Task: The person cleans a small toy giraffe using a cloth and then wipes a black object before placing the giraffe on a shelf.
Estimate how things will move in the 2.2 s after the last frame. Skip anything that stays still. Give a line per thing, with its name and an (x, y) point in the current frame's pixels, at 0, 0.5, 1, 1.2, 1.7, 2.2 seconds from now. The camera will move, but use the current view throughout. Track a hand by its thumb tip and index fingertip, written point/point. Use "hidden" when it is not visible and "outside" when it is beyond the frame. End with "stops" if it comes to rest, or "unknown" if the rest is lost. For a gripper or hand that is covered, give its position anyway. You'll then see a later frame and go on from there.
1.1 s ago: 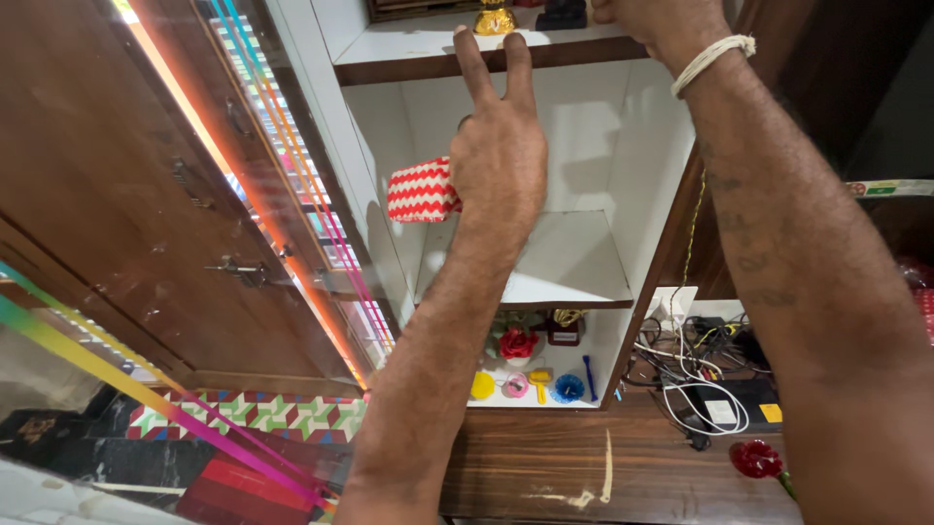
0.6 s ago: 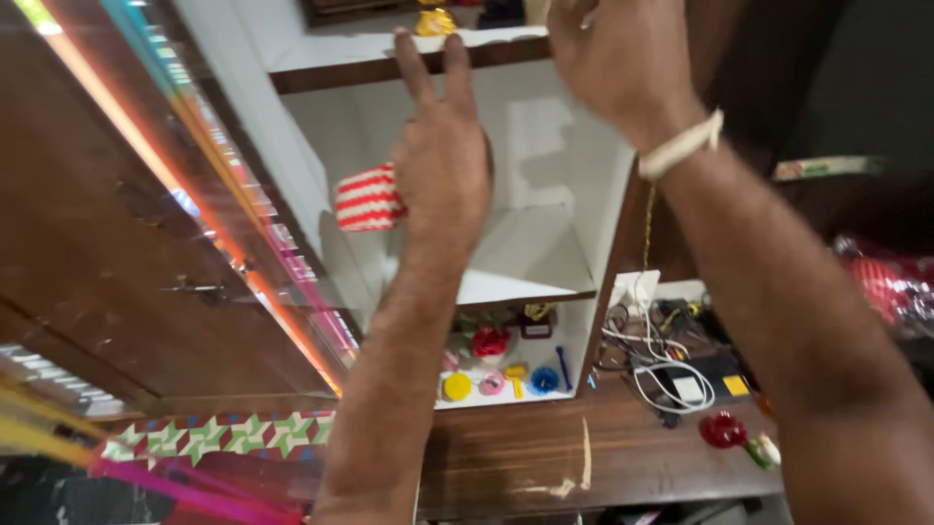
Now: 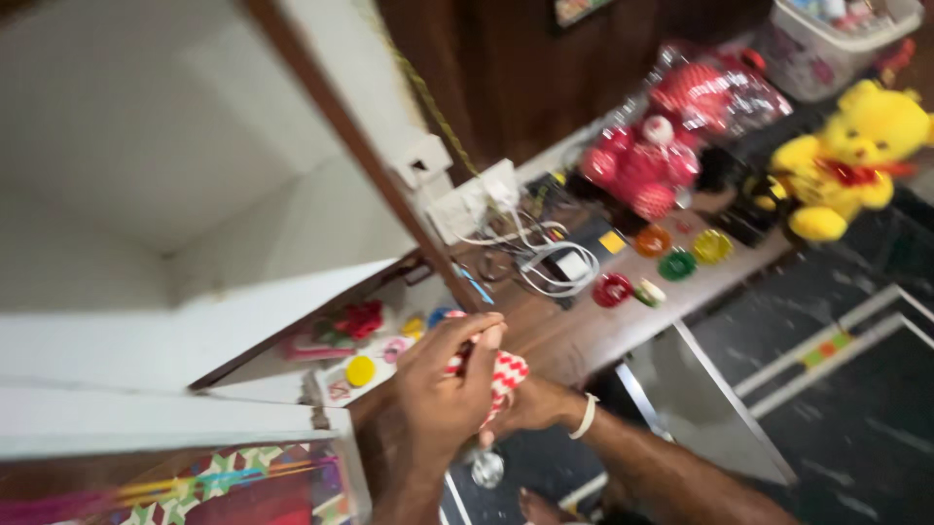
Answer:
red and white zigzag cloth: (496, 376) (604, 385) (661, 416) (683, 422) (710, 434) (716, 432)
small thin stick with white tip: hidden (549, 352) (617, 334) (615, 345) stops
left hand: (490, 330)/(489, 317) (597, 343)/(601, 338) (674, 347)/(672, 323) (679, 350)/(688, 327) (674, 372)/(677, 334) (672, 363)/(674, 334)
right hand: (486, 435)/(466, 395) (598, 406)/(581, 367) (654, 405)/(640, 409) (681, 413)/(667, 419) (711, 426)/(703, 429) (714, 425)/(709, 429)

